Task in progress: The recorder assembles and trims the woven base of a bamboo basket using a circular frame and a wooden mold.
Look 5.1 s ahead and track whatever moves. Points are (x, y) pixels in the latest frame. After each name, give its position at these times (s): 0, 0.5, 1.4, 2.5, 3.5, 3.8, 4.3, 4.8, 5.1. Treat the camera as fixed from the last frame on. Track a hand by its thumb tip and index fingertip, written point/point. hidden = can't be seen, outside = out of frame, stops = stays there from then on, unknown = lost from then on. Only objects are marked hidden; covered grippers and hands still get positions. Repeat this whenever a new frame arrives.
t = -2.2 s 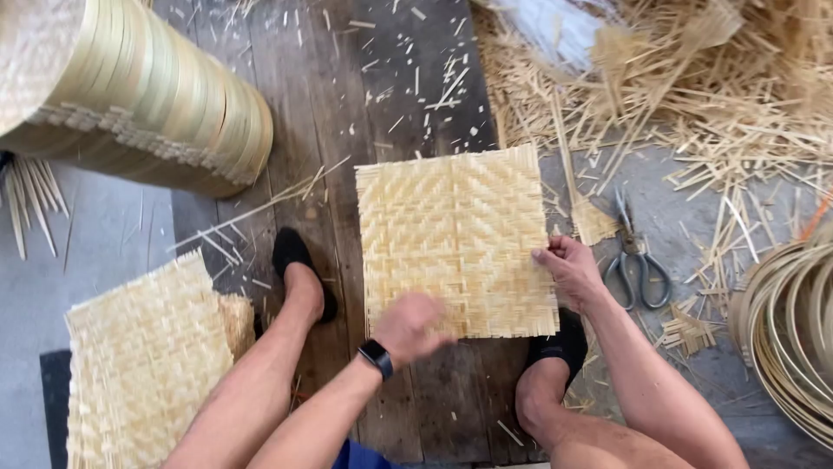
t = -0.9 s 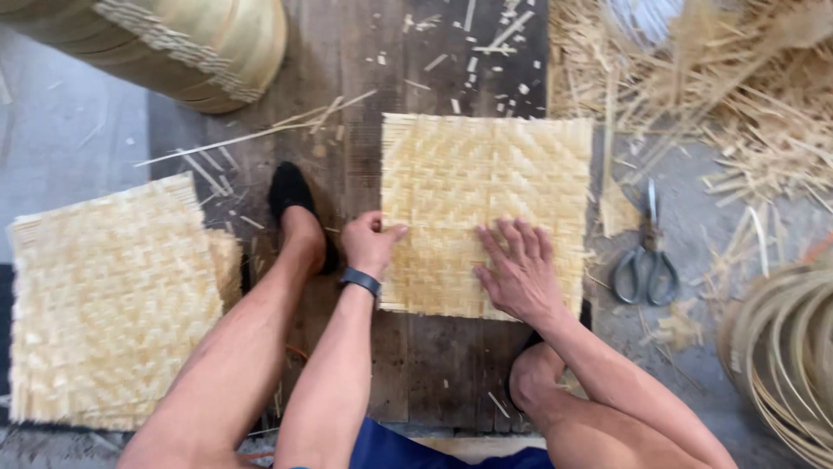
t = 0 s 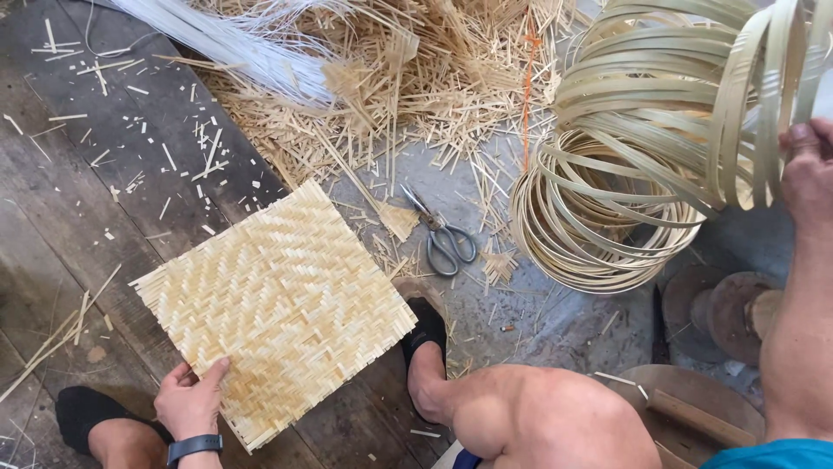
woven bamboo mat: (276, 313) (271, 298) (271, 298) (271, 298) (271, 298) (271, 298) (271, 298) (271, 298) (291, 274)
bamboo hoop: (768, 111) (486, 168) (274, 255) (248, 277) (268, 307) (277, 301) (282, 303) (281, 302) (292, 287)
left hand: (223, 360)/(189, 367) (295, 273)/(212, 216) (104, 332)/(132, 335) (87, 367)/(116, 378) (182, 382)/(166, 365) (200, 374)/(185, 368) (206, 375)/(192, 371) (190, 303)/(167, 293) (226, 231)/(226, 229)
right hand: (801, 139)/(798, 132) (521, 204)/(509, 202) (326, 193)/(309, 170) (331, 229)/(310, 208) (322, 265)/(323, 254) (327, 260)/(329, 249) (331, 260)/(330, 254) (278, 337)/(267, 297) (287, 374)/(254, 340)

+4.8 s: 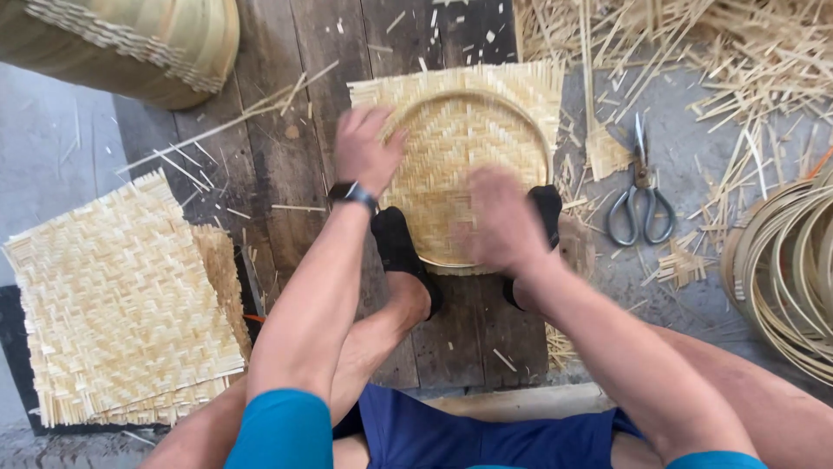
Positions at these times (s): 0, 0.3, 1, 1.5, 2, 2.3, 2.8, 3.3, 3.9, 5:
woven bamboo mat: (458, 163) (488, 157) (472, 181) (469, 185) (465, 188) (451, 193) (445, 205) (456, 176) (447, 172) (469, 170)
bamboo hoop: (465, 179) (483, 171) (472, 179) (469, 184) (465, 188) (456, 192) (454, 197) (456, 176) (447, 172) (464, 176)
metal scissors: (640, 189) (640, 189) (640, 189) (640, 189) (640, 189) (640, 189) (640, 189) (640, 189) (640, 189) (617, 184)
left hand: (404, 133)/(391, 109) (475, 78)/(472, 74) (467, 65)/(453, 89) (466, 75)/(452, 99) (465, 80)/(449, 107) (387, 65)/(383, 62) (373, 123)/(376, 142) (340, 163)/(347, 173) (356, 151)/(371, 156) (521, 158)/(461, 106)
right hand: (458, 219)/(473, 174) (440, 252)/(437, 206) (484, 75)/(482, 79) (518, 93)/(514, 107) (528, 102)/(528, 127) (414, 77)/(422, 102) (383, 105)/(438, 123) (650, 130)/(670, 114) (521, 155)/(529, 164) (606, 226)/(612, 215)

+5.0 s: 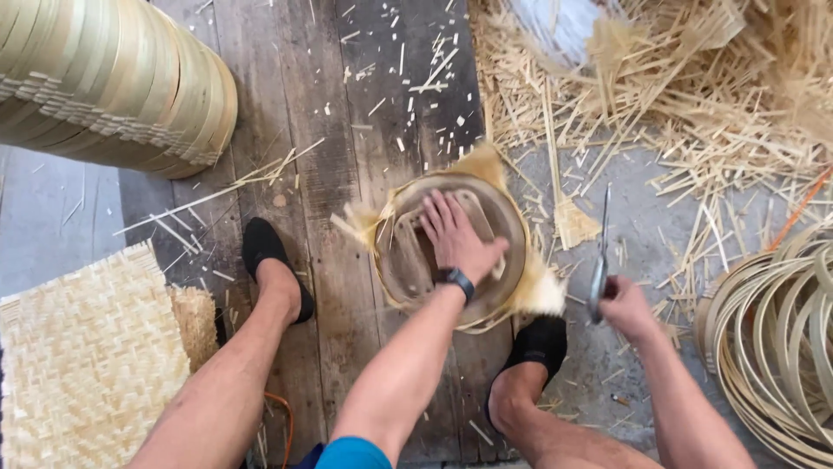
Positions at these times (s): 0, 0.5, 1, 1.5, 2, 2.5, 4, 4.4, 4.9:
woven bamboo mat: (456, 245) (452, 250) (457, 259) (447, 256) (442, 259) (436, 252) (437, 251) (437, 240) (438, 243)
metal scissors: (601, 261) (539, 249) (562, 262) (564, 255) (553, 260) (543, 242) (535, 224) stops
left hand: (503, 240)/(445, 191) (501, 263)/(458, 211) (493, 291)/(484, 227) (477, 299)/(498, 238) (494, 282)/(450, 228) (496, 279)/(462, 227) (494, 239)/(431, 215) (488, 255)/(443, 206) (480, 269)/(452, 211)
right hand: (593, 301)/(599, 289) (544, 272)/(570, 265) (571, 271)/(580, 267) (581, 276)/(588, 262) (567, 267)/(577, 254) (549, 248)/(568, 236) (539, 235)/(569, 215) (551, 244)/(559, 236) (538, 233)/(564, 233)

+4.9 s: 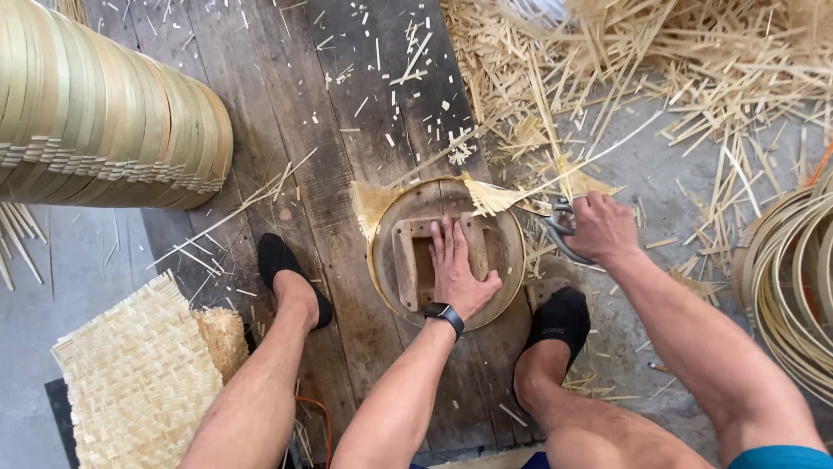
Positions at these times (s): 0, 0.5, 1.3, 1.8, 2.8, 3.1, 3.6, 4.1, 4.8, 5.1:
woven bamboo mat: (445, 251) (443, 253) (443, 249) (443, 256) (437, 255) (440, 255) (437, 258) (455, 270) (457, 268) (462, 253)
bamboo hoop: (446, 253) (443, 256) (443, 253) (444, 259) (437, 255) (440, 255) (437, 258) (455, 270) (457, 268) (462, 253)
round wooden mold: (444, 254) (441, 256) (440, 254) (441, 259) (437, 255) (440, 255) (437, 258) (455, 270) (457, 268) (460, 254)
metal scissors: (547, 216) (537, 201) (516, 209) (527, 221) (534, 208) (499, 201) (624, 174) (644, 193) stops
left hand: (490, 272)/(451, 219) (476, 293)/(464, 229) (490, 242)/(424, 234) (488, 278)/(440, 236) (451, 311)/(452, 248) (441, 314)/(457, 254) (450, 284)/(450, 258) (474, 197)/(464, 193) (387, 240)/(385, 237) (385, 254)/(380, 251)
right hand: (552, 222)/(583, 216) (564, 206)/(563, 197) (543, 195)/(544, 187) (550, 199)/(553, 198) (544, 210)/(560, 201) (508, 211)/(531, 176) (601, 200)/(637, 212) (514, 251)/(521, 252) (527, 286)/(534, 278) (535, 258)/(543, 245)

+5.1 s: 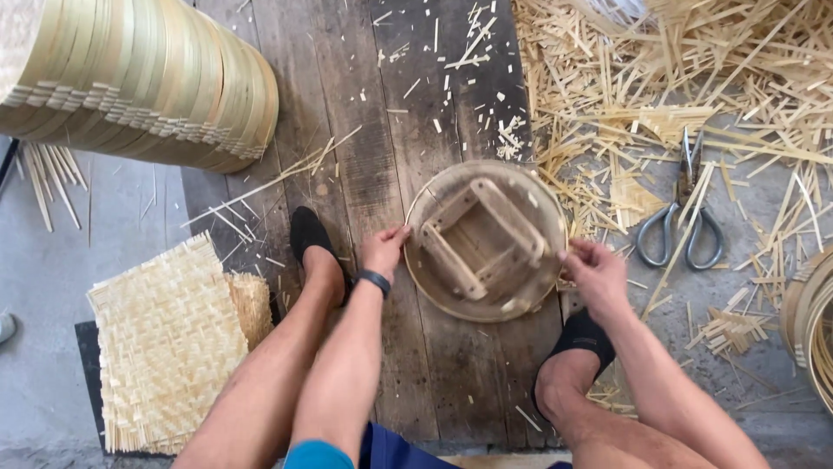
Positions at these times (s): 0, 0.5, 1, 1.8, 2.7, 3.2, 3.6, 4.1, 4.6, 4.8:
woven bamboo mat: (485, 241) (487, 231) (476, 180) (397, 180) (472, 163) outside (10, 70) (11, 78) stops
bamboo hoop: (485, 241) (487, 231) (479, 185) (397, 180) (472, 163) outside (22, 77) (18, 85) stops
round wooden mold: (484, 241) (488, 232) (508, 207) (521, 235) (471, 254) stops
woven bamboo mat: (167, 339) (167, 339) (167, 339) (167, 339) (167, 339) (167, 339) (167, 339) (183, 375) (311, 271) (491, 248)
left hand: (408, 233)/(404, 230) (460, 303)/(455, 299) (441, 250)/(419, 220) (289, 165)/(322, 169) (433, 247)/(444, 237) (40, 104)/(44, 80) (73, 117)/(67, 95) (269, 346)/(240, 339) (310, 351)/(339, 299) (481, 331)/(492, 302)
right hand: (559, 256)/(568, 245) (554, 267)/(558, 270) (500, 216)/(499, 187) (575, 233)/(541, 221) (569, 294)/(571, 291) (582, 298)/(583, 295) (591, 292)/(593, 288) (583, 294)/(590, 288) (609, 257)/(583, 258) (590, 232)/(583, 234)

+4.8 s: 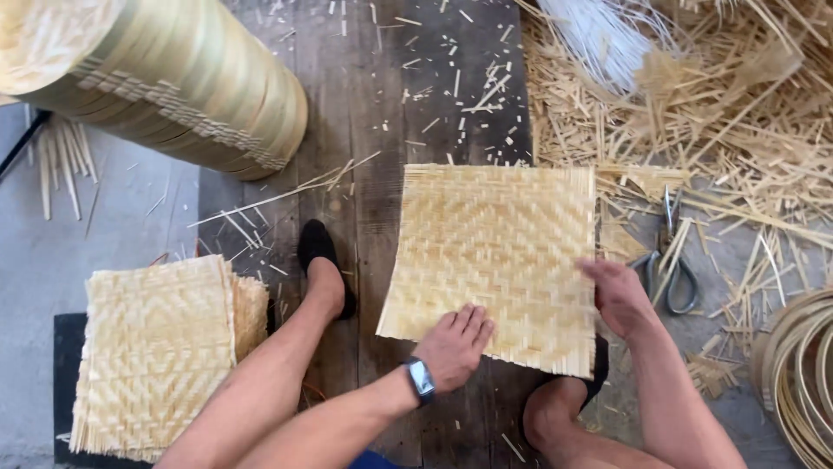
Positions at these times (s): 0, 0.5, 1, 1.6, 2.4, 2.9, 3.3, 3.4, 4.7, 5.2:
woven bamboo mat: (495, 264) (493, 248) (542, 268) (498, 245) (524, 281) stops
bamboo hoop: hidden hidden hidden hidden hidden (588, 214) (517, 233) (508, 238) (503, 249) (513, 252)
left hand: (475, 344)/(488, 317) (416, 257)/(408, 258) (515, 326)/(513, 325) (423, 257)/(413, 248) (441, 235)/(405, 218) (429, 200)/(454, 197) (400, 204)/(410, 220) (392, 202)/(402, 218) (424, 256)/(419, 248) (436, 257)/(430, 248)
right hand: (583, 262)/(573, 264) (513, 281)/(529, 243) (492, 295)/(495, 263) (596, 281)/(623, 249) unknown

